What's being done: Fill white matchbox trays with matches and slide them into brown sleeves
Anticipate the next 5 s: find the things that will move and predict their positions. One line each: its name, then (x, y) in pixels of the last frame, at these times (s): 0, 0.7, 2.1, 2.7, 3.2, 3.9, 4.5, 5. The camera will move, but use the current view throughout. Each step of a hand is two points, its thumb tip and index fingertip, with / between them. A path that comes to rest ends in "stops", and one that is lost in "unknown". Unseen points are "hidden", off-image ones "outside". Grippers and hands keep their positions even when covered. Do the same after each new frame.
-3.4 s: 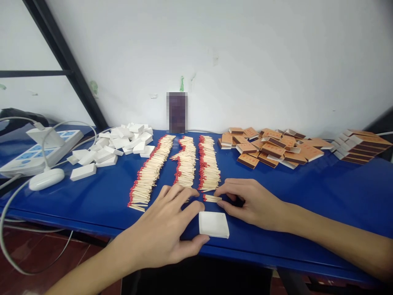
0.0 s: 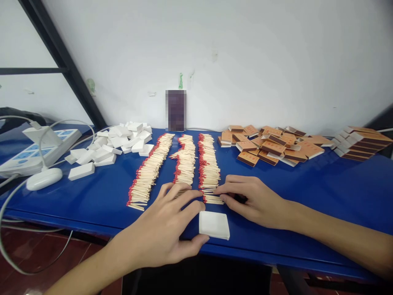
left hand: (203, 234)/(205, 215) (204, 234)/(204, 214) (205, 236)/(206, 213) (205, 236)/(205, 214) (204, 234)/(205, 214) (203, 236)/(206, 214) (204, 234)/(206, 213) (204, 228)/(212, 207)

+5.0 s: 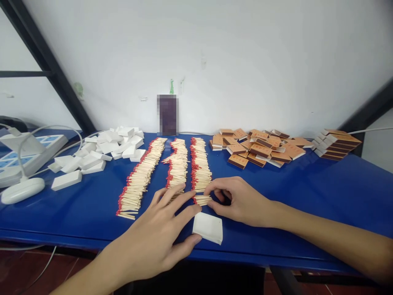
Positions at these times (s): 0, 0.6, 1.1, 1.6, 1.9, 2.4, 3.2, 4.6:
left hand: (196, 234)/(204, 211) (196, 238)/(201, 210) (196, 238)/(202, 212) (197, 238)/(200, 216) (196, 237)/(205, 209) (196, 238)/(202, 213) (201, 239)/(205, 212) (201, 241)/(203, 214)

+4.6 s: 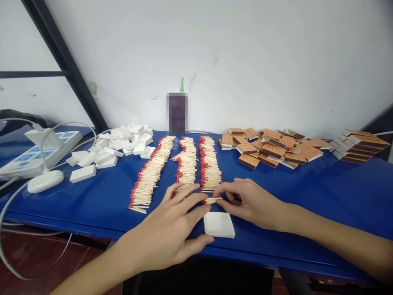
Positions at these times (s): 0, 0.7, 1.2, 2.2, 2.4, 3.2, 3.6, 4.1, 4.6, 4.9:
white matchbox tray: (219, 225) (219, 223) (220, 224) (220, 221) (221, 222) (219, 220) (218, 221) (218, 221) (216, 217) (214, 215)
bunch of red-tipped matches: (213, 200) (213, 198) (215, 195) (219, 220) (219, 222) (217, 225) (217, 225) (217, 227) (215, 222) (214, 220)
red-tipped match: hidden hidden hidden (213, 199) (213, 199) (213, 199) (211, 200) (216, 205) (216, 200) (214, 217)
left hand: (212, 238)/(213, 211) (212, 236)/(213, 210) (216, 242)/(215, 205) (210, 238)/(216, 219) (210, 233)/(215, 222) (211, 229)/(215, 220) (207, 228)/(211, 222) (207, 230)/(211, 224) (205, 226)/(205, 221) (204, 224)/(208, 216)
right hand: (217, 200)/(215, 202) (217, 199)/(216, 200) (220, 197)/(220, 198) (229, 222)/(221, 222) (227, 223)/(217, 225) (228, 215)/(222, 221) (219, 198)/(216, 203) (225, 205)/(229, 209) (226, 200)/(228, 205) (226, 215)/(227, 220)

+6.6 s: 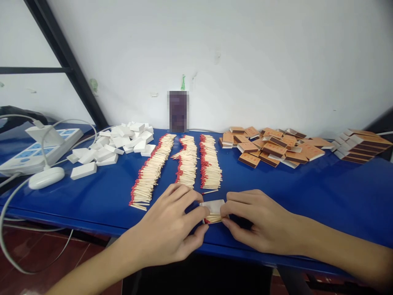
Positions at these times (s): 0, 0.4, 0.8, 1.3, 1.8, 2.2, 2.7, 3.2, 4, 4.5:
left hand: (205, 222)/(211, 216) (206, 223)/(211, 219) (206, 224)/(212, 217) (208, 227)/(212, 210) (206, 224)/(210, 206) (206, 225)/(208, 205) (206, 226)/(207, 200) (207, 228)/(203, 195) stops
right hand: (226, 217)/(223, 223) (228, 194)/(220, 196) (224, 196)/(212, 194) (223, 194)/(211, 193) (220, 193)/(212, 192) (220, 193)/(214, 195) (220, 194)/(216, 197) (227, 193)/(219, 195) (228, 192)/(218, 194) (221, 196)/(218, 199)

